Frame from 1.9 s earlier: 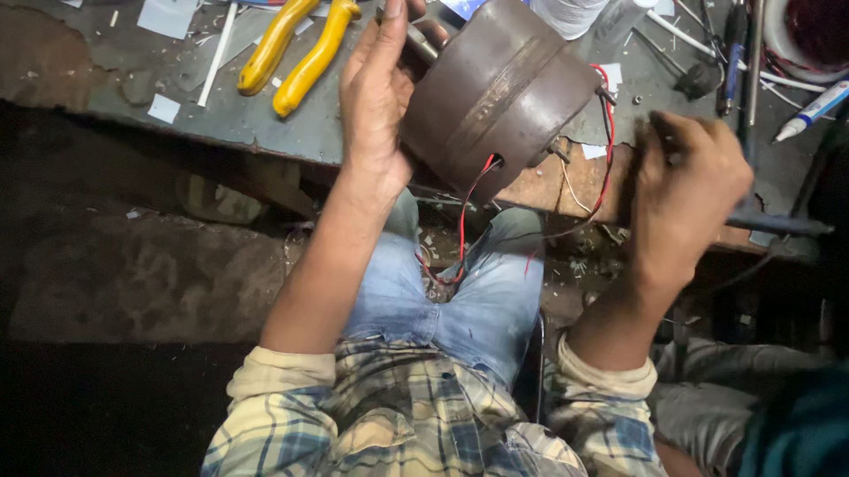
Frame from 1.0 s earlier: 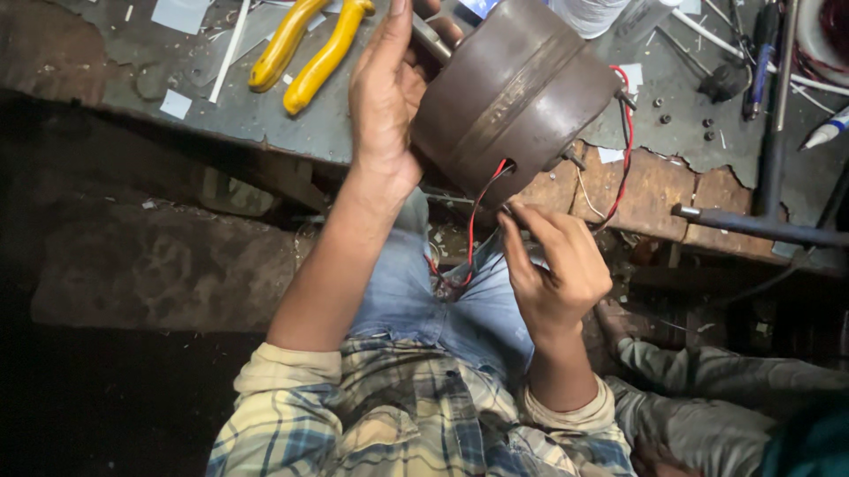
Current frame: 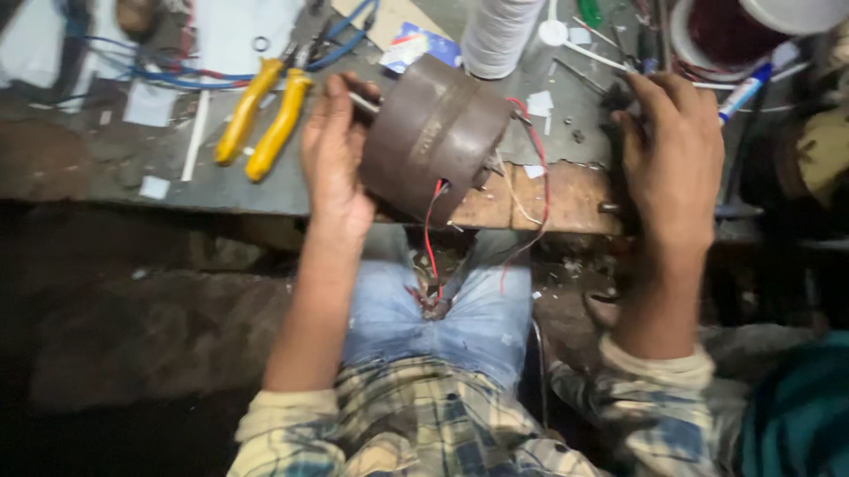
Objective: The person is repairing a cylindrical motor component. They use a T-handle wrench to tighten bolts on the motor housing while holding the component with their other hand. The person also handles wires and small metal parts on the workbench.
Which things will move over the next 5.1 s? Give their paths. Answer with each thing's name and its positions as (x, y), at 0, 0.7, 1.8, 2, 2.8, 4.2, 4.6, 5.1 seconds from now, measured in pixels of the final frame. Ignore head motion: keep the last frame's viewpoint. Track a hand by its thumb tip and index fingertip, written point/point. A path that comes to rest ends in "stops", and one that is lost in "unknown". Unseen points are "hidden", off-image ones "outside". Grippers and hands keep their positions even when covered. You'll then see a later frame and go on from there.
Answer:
brown cylindrical motor: (434, 138) (438, 135) (439, 130) (437, 131) (442, 133) (449, 145) (454, 140) (456, 137)
metal linkage rods with black knob: (664, 114) (744, 146) (588, 227) (589, 228) (556, 230) (529, 243) (527, 232) (517, 234)
left hand: (332, 86)/(350, 84) (333, 81)/(357, 77) (332, 84)/(362, 87) (329, 87)/(353, 81) (329, 83)/(356, 82) (482, 163)/(478, 94) (483, 153)/(477, 90) (489, 155)/(481, 92)
right hand: (624, 126)/(640, 89) (793, 146)/(755, 148) (591, 225)/(603, 214) (592, 225)/(600, 213) (570, 235)/(577, 224) (546, 251)/(546, 237) (546, 231)/(544, 243) (542, 230)/(539, 243)

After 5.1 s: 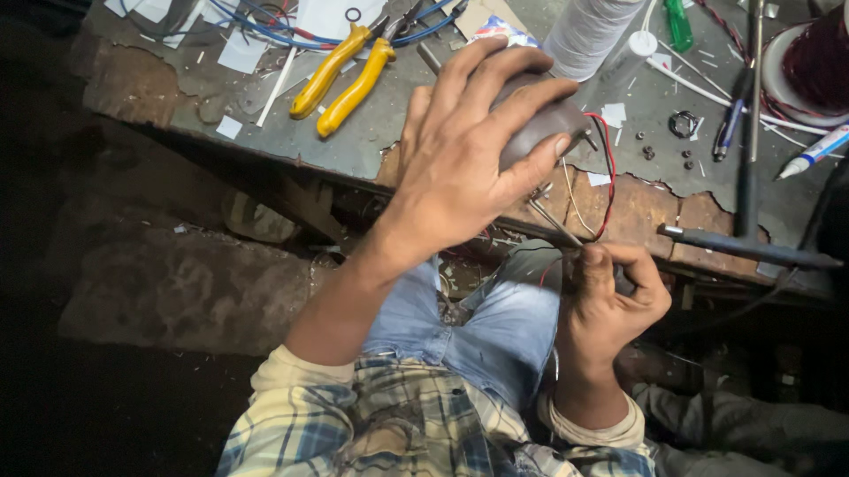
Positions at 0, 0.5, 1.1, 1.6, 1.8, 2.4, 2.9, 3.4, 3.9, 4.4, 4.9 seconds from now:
brown cylindrical motor: (528, 126) (528, 119) (520, 124) (519, 123) (527, 123) (531, 119) (531, 123) (509, 128) (502, 131) (504, 134) (488, 145)
metal linkage rods with black knob: (568, 238) (560, 230) (580, 263) (582, 259) (576, 252) (557, 268) (550, 269) (541, 279) (548, 283) (593, 263) (591, 265)
small metal nut: (647, 152) (647, 152) (647, 152) (640, 158) (623, 164) (544, 189) (551, 182) hidden hidden hidden hidden
left hand: (558, 149)/(563, 84) (559, 130)/(566, 72) (542, 190)/(542, 89) (548, 187)/(545, 88) (551, 182)/(551, 85) (546, 170)/(554, 74) (537, 185)/(559, 74) (516, 195)/(536, 86) (515, 204)/(527, 100) (531, 196)/(524, 113) (517, 222)/(502, 148)
right hand: (593, 241)/(586, 257) (581, 235)/(581, 248) (695, 224)/(704, 212) (648, 168)/(663, 163) (663, 170)/(676, 161) (549, 189)/(568, 176) (549, 183)/(568, 171) (507, 203)/(525, 166) (662, 207)/(671, 185) (659, 251)/(679, 236) (687, 188)/(698, 160)

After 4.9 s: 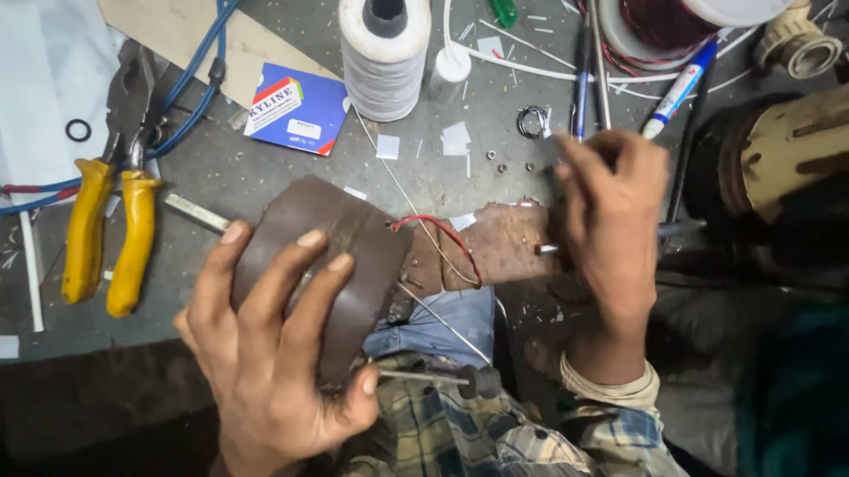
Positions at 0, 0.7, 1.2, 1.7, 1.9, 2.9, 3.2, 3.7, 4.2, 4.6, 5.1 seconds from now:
brown cylindrical motor: (318, 272) (327, 272) (328, 272) (321, 269) (324, 271) (336, 259) (339, 259) (343, 252) (332, 264) (337, 261) (331, 269)
metal linkage rods with black knob: (467, 376) (455, 374) (459, 377) (462, 378) (465, 377) (417, 366) (401, 329) hidden hidden hidden hidden
small metal nut: (548, 168) (548, 168) (548, 168) (548, 168) (550, 170) (425, 356) (390, 360) hidden hidden hidden hidden
left hand: (381, 353)/(338, 261) (385, 364)/(347, 263) (388, 356)/(347, 259) (382, 353)/(339, 260) (381, 352)/(341, 258) (393, 333)/(360, 232) (400, 325)/(368, 229) (410, 325)/(375, 233) (393, 335)/(367, 236) (398, 333)/(365, 236) (382, 336)/(352, 241)
right hand: (560, 168)/(561, 139) (571, 151)/(582, 119) (583, 142)/(589, 115) (593, 169)/(609, 161) (564, 185)/(573, 168) (442, 347)/(452, 332) (409, 342)/(426, 325) (442, 325)/(446, 311) (415, 331)/(412, 320) (410, 329)/(408, 312) (400, 362)/(417, 317)

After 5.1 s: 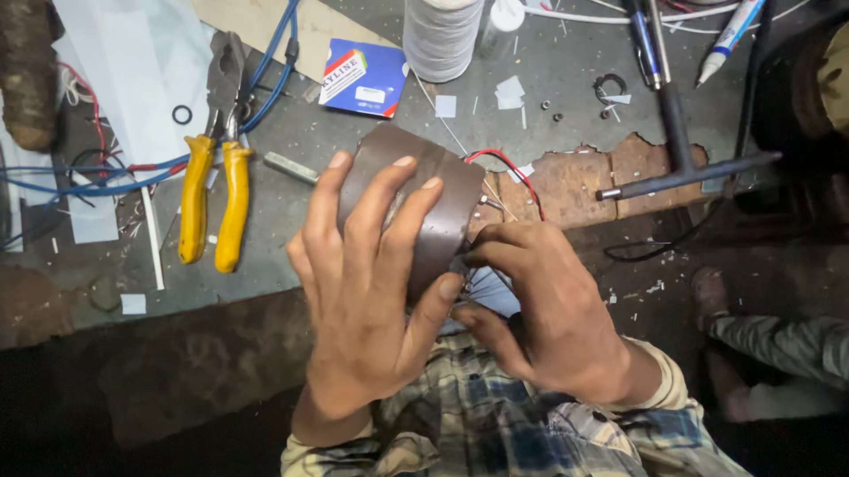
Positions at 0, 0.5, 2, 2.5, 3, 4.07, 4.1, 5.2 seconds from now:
brown cylindrical motor: (409, 209) (404, 206) (404, 208) (407, 204) (403, 206) (398, 161) (398, 165) (425, 137)
metal linkage rods with black knob: hidden hidden hidden hidden (504, 311) (487, 289) (492, 291) (531, 267)
T-handle socket wrench: (662, 69) (662, 69) (662, 69) (662, 69) (661, 63) (698, 191) (682, 200) (635, 236)
left hand: (459, 269)/(426, 182) (450, 272)/(421, 182) (449, 275)/(419, 181) (436, 268)/(423, 176) (444, 271)/(293, 176) (330, 135)/(321, 91) (331, 136)/(341, 91) (370, 104)/(375, 86)
right hand: (472, 304)/(487, 257) (457, 291)/(461, 273) (459, 301)/(471, 267) (459, 299)/(462, 273) (667, 167)/(697, 136) (756, 325)/(754, 286) (749, 319)/(743, 288) (743, 367)/(761, 363)

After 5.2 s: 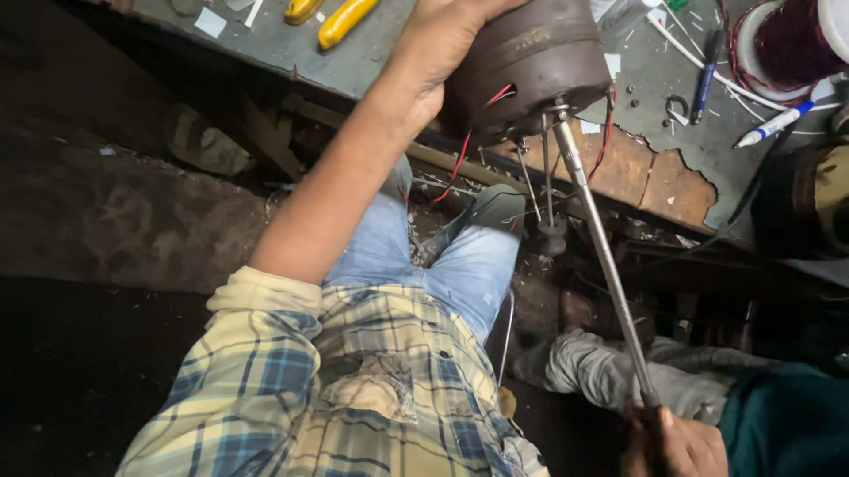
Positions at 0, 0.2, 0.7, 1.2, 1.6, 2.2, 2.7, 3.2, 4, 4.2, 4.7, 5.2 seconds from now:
metal linkage rods with black knob: (548, 220) (550, 223) (554, 222) (556, 223) (560, 222) (580, 226) (585, 225) (598, 226) (605, 227) (600, 226) (587, 226) (592, 230)
T-handle socket wrench: (609, 272) (611, 264) (618, 259) (625, 260) (619, 254) (652, 272) (657, 273) (659, 279) (655, 279) (644, 274) (642, 281) (649, 293)
left hand: outside outside/(519, 3) outside/(521, 6) (510, 1)/(518, 14) outside/(523, 11) outside outside outside/(494, 6) outside outside stops
right hand: (647, 414)/(667, 410) (643, 415)/(663, 402) (664, 447)/(674, 411) (661, 412)/(675, 399) (653, 399)/(661, 394) (672, 411)/(688, 402) (691, 425)/(714, 413) (700, 438)/(731, 424) (682, 432)/(723, 416) (664, 426)/(708, 408) (684, 431)/(692, 401) (686, 436)/(699, 411)

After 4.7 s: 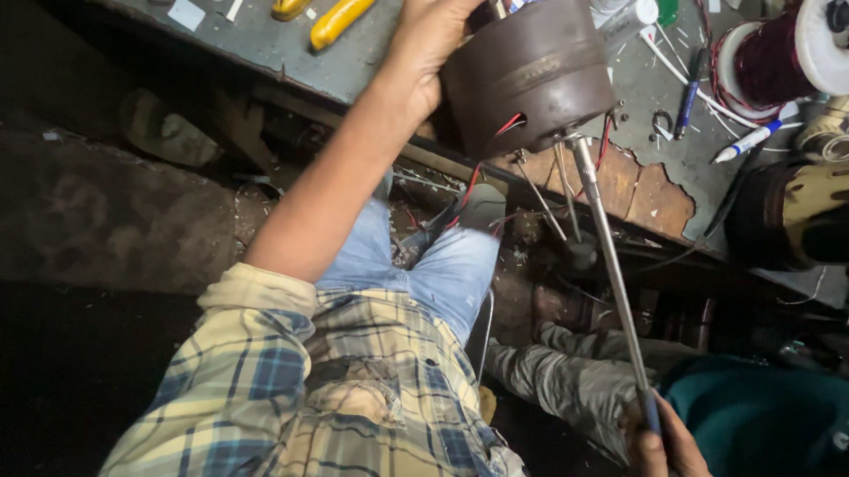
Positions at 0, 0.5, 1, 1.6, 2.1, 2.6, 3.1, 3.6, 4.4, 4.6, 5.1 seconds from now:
metal linkage rods with black knob: (573, 235) (576, 238) (579, 238) (579, 239) (590, 236) stops
left hand: outside outside outside/(482, 0) outside/(503, 2) outside/(505, 1) outside outside outside (571, 23)/(573, 18) (568, 18)/(564, 10) (562, 11)/(557, 13)
right hand: (653, 426)/(660, 397) (654, 430)/(666, 405) (654, 427)/(675, 406) (638, 401)/(659, 386) (652, 415)/(662, 393) (657, 415)/(671, 392) (652, 410)/(664, 391) (649, 395)/(661, 389) (646, 412)/(663, 394) (653, 407)/(665, 382) (639, 407)/(649, 391)

